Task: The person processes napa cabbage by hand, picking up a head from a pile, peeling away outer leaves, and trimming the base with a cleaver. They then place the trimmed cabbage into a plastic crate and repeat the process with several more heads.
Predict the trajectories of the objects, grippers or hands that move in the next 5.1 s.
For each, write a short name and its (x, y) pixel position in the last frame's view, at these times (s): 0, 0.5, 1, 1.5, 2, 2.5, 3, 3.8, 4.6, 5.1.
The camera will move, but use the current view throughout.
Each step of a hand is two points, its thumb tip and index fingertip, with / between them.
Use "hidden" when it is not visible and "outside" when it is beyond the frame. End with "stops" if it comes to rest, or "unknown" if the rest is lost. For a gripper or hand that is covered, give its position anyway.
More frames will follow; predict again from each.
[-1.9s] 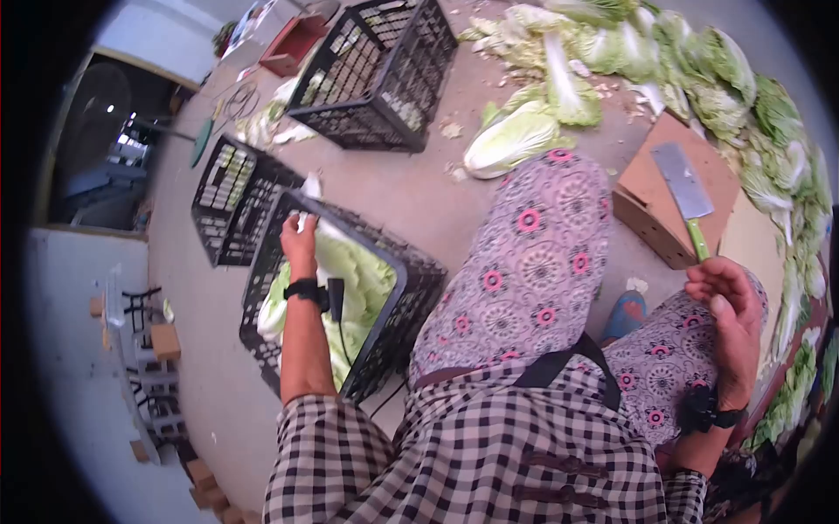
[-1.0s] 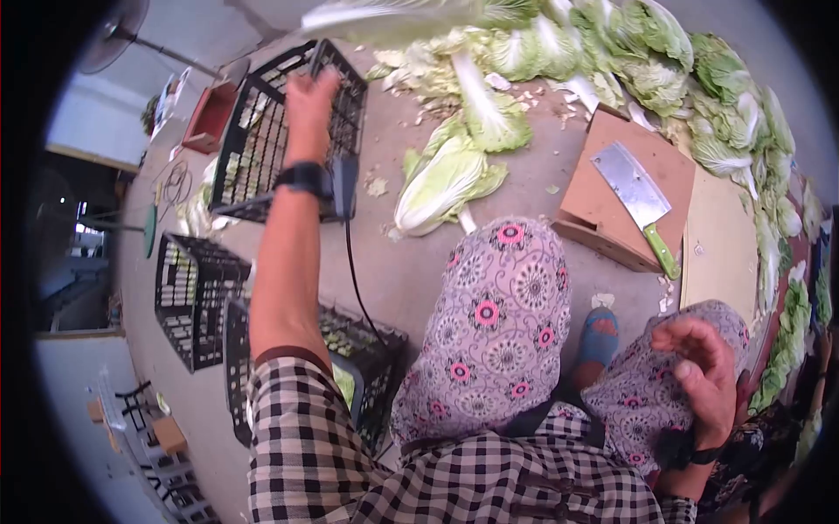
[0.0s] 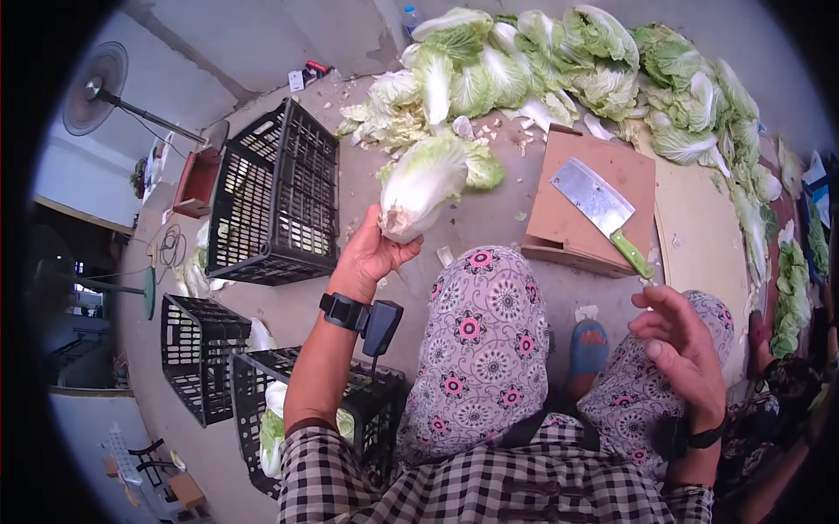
cleaver with green handle: (596, 203) (600, 203) (603, 202) (606, 202) (636, 176) (763, 158) (464, 365) (479, 305) (443, 322) (478, 312)
large napa cabbage: (423, 183) (665, 291) (629, 348) (400, 232) (406, 236) (242, 479) (480, 341) (464, 369) (436, 376) (439, 377)
left hand: (378, 199)/(408, 203) (594, 294)/(582, 258) (610, 370)/(593, 256) (279, 289)/(277, 211) (264, 287)/(289, 203) (228, 486)/(187, 345) (453, 374)/(454, 271) (450, 372)/(428, 302) (435, 366)/(411, 293) (435, 372)/(409, 303)
right hand: (653, 347)/(651, 295) (638, 373)/(737, 315) (694, 354)/(691, 249) (633, 252)/(640, 230) (659, 231)/(666, 217) (746, 277)/(756, 228) (590, 425)/(612, 410) (577, 380)/(591, 358) (584, 406)/(598, 377) (572, 399)/(579, 374)

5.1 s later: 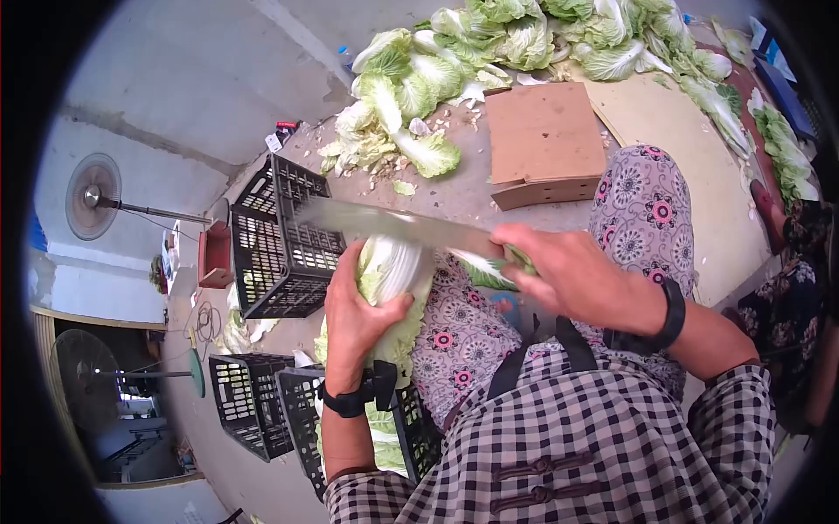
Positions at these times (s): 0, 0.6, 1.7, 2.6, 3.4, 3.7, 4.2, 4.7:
cleaver with green handle: (406, 227) (395, 206) (567, 99) (553, 129) stops
large napa cabbage: (391, 286) (377, 274) (312, 126) outside (691, 90) (695, 136) (655, 165) hidden
left hand: (404, 298)/(366, 246) (402, 301)/(363, 248) (212, 223)/(226, 196) (416, 79)/(414, 63) (557, 139)/(535, 120) (431, 142)/(430, 131) (250, 339)/(253, 320) (316, 422)/(307, 420)
right hand: (516, 275)/(506, 245) (515, 270)/(504, 232) (608, 136)/(605, 121) (552, 172)/(542, 79) (701, 110)/(677, 74) (703, 132)/(704, 128) (669, 136)/(679, 124) (570, 151)/(544, 124)

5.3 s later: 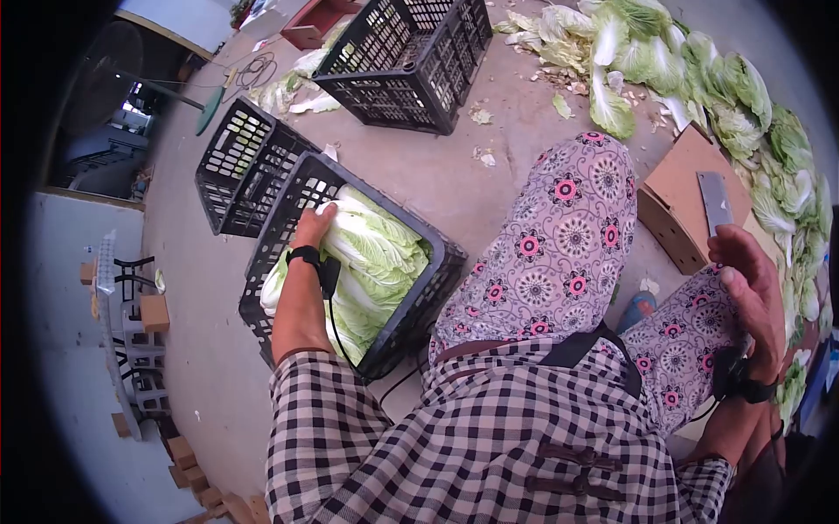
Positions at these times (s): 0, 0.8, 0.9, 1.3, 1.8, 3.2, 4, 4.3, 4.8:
pale napa cabbage: (367, 236) (274, 205) (802, 161) (783, 234) (757, 240) (733, 329) hidden hidden hidden
small leafy napa cabbage: (275, 286) (275, 286) (275, 286) (275, 286) (275, 286) hidden (301, 266) (293, 261) (298, 190)
left hand: (333, 206)/(312, 211) (345, 179)/(214, 145) (485, 158)/(316, 26) (765, 325)/(813, 162) (783, 209)/(739, 166) (290, 168)/(286, 160) (290, 291)/(268, 273) (284, 290)/(267, 279) (284, 262)/(273, 221)
right hand: (732, 274)/(723, 231) (724, 297)/(738, 225) (731, 292)/(774, 208) (757, 273)/(780, 211) (777, 252)/(767, 214) (743, 333)/(739, 334) (790, 272)/(786, 257) (791, 261)/(787, 245) (747, 272)/(738, 226)

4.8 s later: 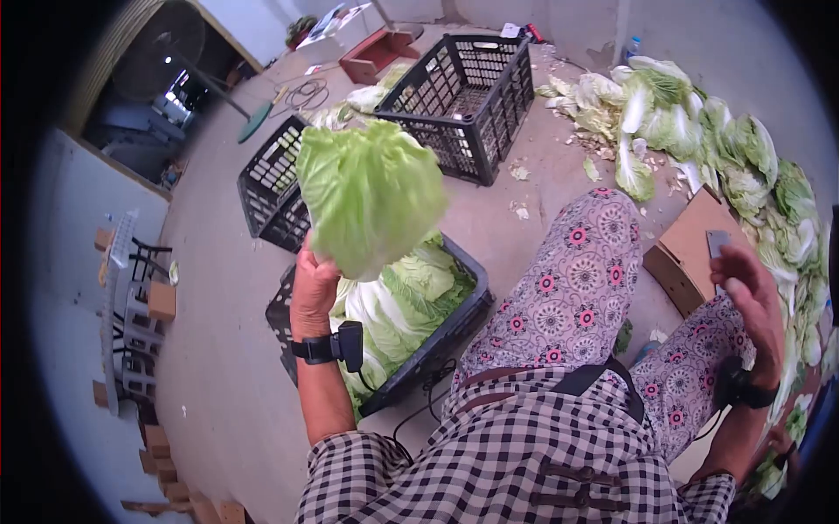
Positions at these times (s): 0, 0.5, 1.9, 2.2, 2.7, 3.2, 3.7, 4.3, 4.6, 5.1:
small leafy napa cabbage: (370, 196) (532, 208) (752, 279) (789, 320) (753, 345) hidden hidden hidden (758, 345) (758, 345)
long green napa cabbage: (400, 304) (400, 304) (400, 304) (400, 304) (400, 304) (400, 304) (397, 309) (411, 262) (641, 278) (674, 276)
left hand: (339, 258)/(332, 224) (449, 217)/(451, 157) (746, 280)/(734, 248) (707, 219)/(698, 208) (542, 160)/(537, 154) (361, 280)/(355, 272) (387, 280)/(364, 282) (338, 231)/(345, 211) (633, 197)/(613, 153) (677, 185)/(659, 155)
right hand: (733, 283)/(724, 250) (730, 297)/(732, 229) (793, 298)/(785, 269) (808, 335)/(808, 322) (777, 357)/(773, 369) (774, 279)/(774, 260) (734, 305)/(730, 268) (688, 210)/(657, 183) (700, 209)/(661, 176) (718, 230)/(706, 178)

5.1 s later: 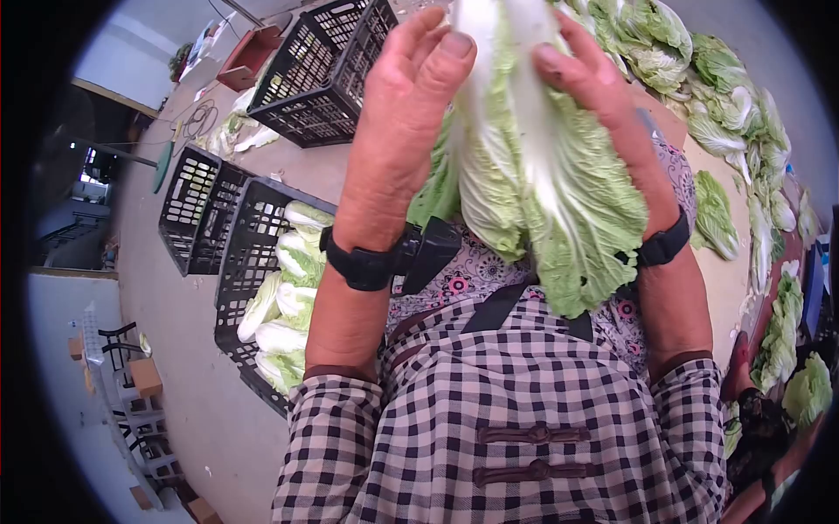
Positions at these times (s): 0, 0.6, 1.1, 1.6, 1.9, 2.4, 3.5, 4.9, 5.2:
long green napa cabbage: (531, 144) (552, 108) (560, 75) outside (493, 15) (544, 13) (702, 92) hidden hidden
left hand: (446, 28)/(447, 20) (516, 51)/(523, 34) (499, 24)/(526, 20) (371, 4)/outside outside (543, 34)/outside outside (272, 276)/(267, 274) (280, 217)/(281, 220)
right hand: (540, 53)/(527, 19) (666, 34)/(608, 22) (742, 68)/(698, 37) (509, 208)/(502, 187) (477, 194)/(476, 155) (467, 174)/(480, 139) (758, 122)/(740, 84) (726, 106)/(714, 88) (704, 102)/(693, 87)

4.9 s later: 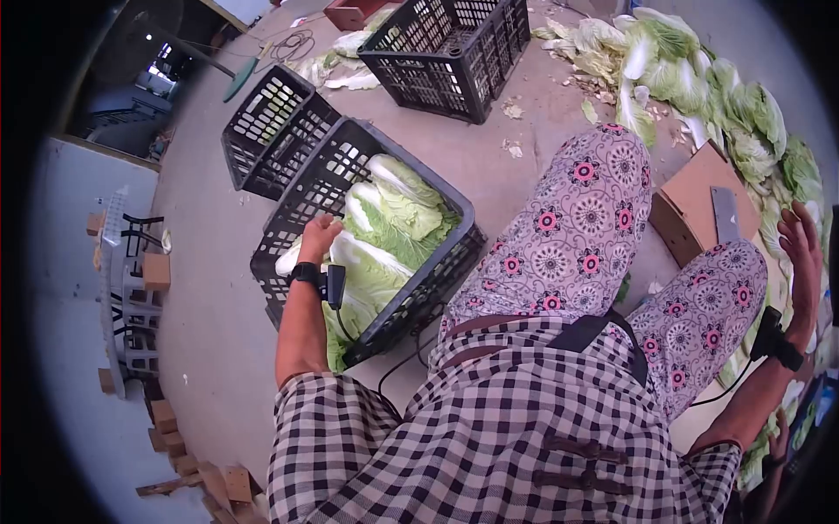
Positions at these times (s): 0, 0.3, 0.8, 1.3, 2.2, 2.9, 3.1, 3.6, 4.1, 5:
small pale napa cabbage: (404, 183) (404, 183) (401, 195) (369, 188) (766, 197) (729, 220) (723, 222) (724, 222) (770, 215) (736, 346)
left hand: (341, 222)/(333, 218) (371, 168)/(366, 170) (380, 159)/(377, 173) (342, 177)/(343, 160) (759, 218)/(796, 145) (758, 189)/(755, 167) (759, 188)/(753, 169) (767, 211)/(779, 149) (790, 230)/(776, 164) (568, 60)/(561, 58)
right hand: (799, 225)/(795, 205) (786, 217)/(781, 199) (777, 220)/(771, 202) (780, 228)/(774, 206) (800, 245)/(805, 189) (779, 243)/(775, 200) (774, 241)/(767, 201) (782, 231)/(773, 197) (789, 248)/(788, 217) (743, 353)/(737, 356)

